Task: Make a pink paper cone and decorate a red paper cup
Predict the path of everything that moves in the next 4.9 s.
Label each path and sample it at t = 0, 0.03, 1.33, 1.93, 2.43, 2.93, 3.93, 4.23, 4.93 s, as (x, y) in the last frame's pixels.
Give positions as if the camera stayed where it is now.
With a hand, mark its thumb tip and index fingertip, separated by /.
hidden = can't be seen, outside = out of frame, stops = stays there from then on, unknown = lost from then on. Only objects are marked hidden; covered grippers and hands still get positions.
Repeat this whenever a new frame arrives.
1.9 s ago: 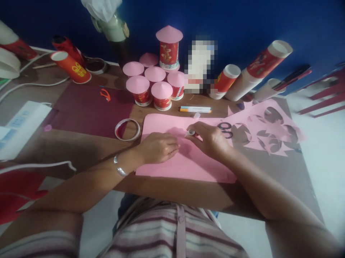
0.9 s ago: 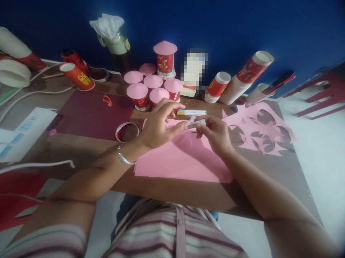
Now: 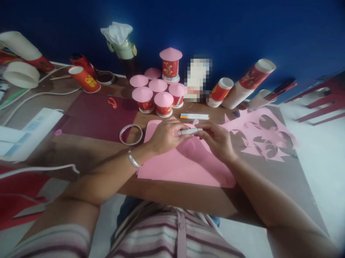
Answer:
white glue stick: (189, 132) (189, 132) (203, 120) (195, 129) (216, 110) (208, 115) (200, 121) (198, 121) (198, 118)
translucent glue stick cap: (196, 122) (196, 122) (196, 122) (196, 122) (195, 118) (194, 114) (190, 120) stops
left hand: (193, 136)/(191, 130) (193, 136)/(191, 130) (188, 132)/(187, 117) (192, 132)/(191, 127) (194, 125)/(196, 123) (196, 115)/(193, 115) (186, 122)/(189, 116) (181, 130)/(183, 127) (177, 152)/(182, 137)
right hand: (196, 131)/(195, 128) (196, 132)/(195, 129) (208, 122)/(209, 121) (201, 130)/(200, 128) (222, 112)/(218, 110) (213, 115)/(211, 115) (203, 123)/(201, 120) (201, 123)/(199, 120) (188, 151)/(189, 140)

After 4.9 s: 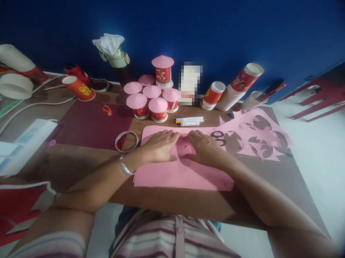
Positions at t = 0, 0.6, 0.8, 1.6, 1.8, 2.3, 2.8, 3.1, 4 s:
pink paper cone: (183, 148) (181, 141) (182, 131) (181, 137) stops
left hand: (174, 157)/(178, 141) (179, 140)/(178, 130) (179, 129)/(174, 123) (182, 132)/(175, 135) (182, 133)/(175, 136) (184, 134)/(179, 136) (186, 136)/(180, 137) (185, 136)/(179, 138) (187, 143)/(183, 133)
right hand: (184, 156)/(185, 144) (188, 147)/(190, 143) (189, 135)/(189, 133) (186, 134)/(193, 142) (185, 135)/(193, 143) (184, 136)/(191, 144) (182, 137)/(190, 144) (183, 135)/(186, 135) (186, 134)/(190, 141)

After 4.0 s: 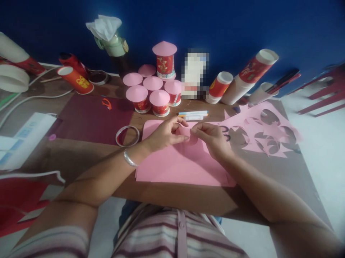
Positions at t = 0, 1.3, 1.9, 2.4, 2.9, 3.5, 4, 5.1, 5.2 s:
pink paper cone: (186, 134) (188, 132) (184, 130) (187, 126) (188, 126) (185, 127) (186, 128) (186, 131) (187, 131)
left hand: (190, 139)/(186, 127) (186, 129)/(185, 120) (184, 125)/(182, 118) (181, 122)/(180, 118) (181, 121)/(181, 117) (181, 121)/(183, 117) (183, 124)/(183, 120) (184, 126)/(183, 121) (183, 122)/(183, 121)
right hand: (189, 129)/(193, 136) (189, 135)/(189, 135) (193, 129)/(194, 134) (201, 119)/(196, 131) (194, 127)/(195, 134) (191, 131)/(191, 135) (192, 129)/(192, 134) (189, 132)/(185, 132) (189, 132)/(185, 132)

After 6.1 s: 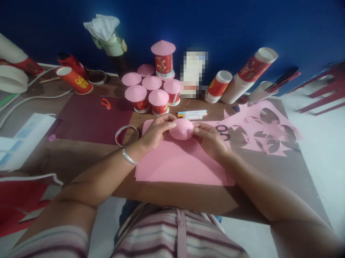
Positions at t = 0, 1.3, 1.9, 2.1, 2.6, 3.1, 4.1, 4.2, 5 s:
left hand: (178, 123)/(176, 123) (187, 134)/(187, 122) (188, 135)/(188, 122) (189, 134)/(186, 122) (187, 131)/(184, 120) (183, 128)/(182, 118) (181, 127)/(181, 121) (179, 128)/(181, 121) (177, 122)/(171, 125)
right hand: (192, 129)/(192, 131) (191, 129)/(192, 119) (189, 131)/(190, 121) (189, 131)/(189, 122) (189, 130)/(189, 123) (190, 130)/(192, 120) (194, 126)/(192, 122) (195, 126)/(192, 124) (205, 127)/(203, 129)

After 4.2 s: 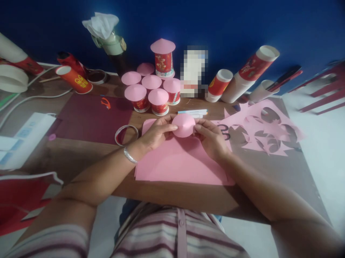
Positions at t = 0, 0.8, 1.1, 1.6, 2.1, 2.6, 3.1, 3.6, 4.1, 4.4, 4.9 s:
black-handled scissors: (222, 131) (222, 131) (213, 132) (215, 130) (198, 133) stops
left hand: (179, 127)/(180, 120) (177, 121)/(171, 125) (176, 119)/(167, 124) (176, 119)/(169, 123) (180, 120)/(172, 124) stops
right hand: (195, 125)/(192, 123) (205, 127)/(203, 129) (221, 135)/(216, 131) (222, 134)/(215, 128) (196, 145)/(190, 135) (196, 144)/(189, 136) (196, 144)/(189, 137) (196, 144)/(189, 137) stops

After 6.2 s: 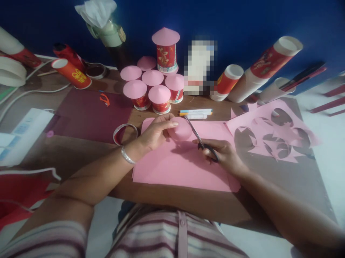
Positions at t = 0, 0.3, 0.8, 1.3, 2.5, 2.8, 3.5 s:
pink paper cone: (180, 129) (180, 129) (179, 129) (179, 129) (177, 121) (179, 122) (182, 126)
black-handled scissors: (201, 141) (201, 141) (201, 142) (201, 142) (206, 135) (204, 138) (201, 139)
left hand: (180, 123)/(172, 127) (179, 123)/(172, 126) (179, 123)/(171, 126) (179, 123)/(170, 125) (174, 112)/(173, 113) (176, 113)/(175, 113) (179, 118)/(177, 122)
right hand: (199, 149)/(192, 144) (199, 149)/(192, 145) (199, 149)/(193, 146) (199, 150)/(193, 145) (209, 142)/(198, 139) (204, 144)/(196, 140) (198, 149)/(193, 140)

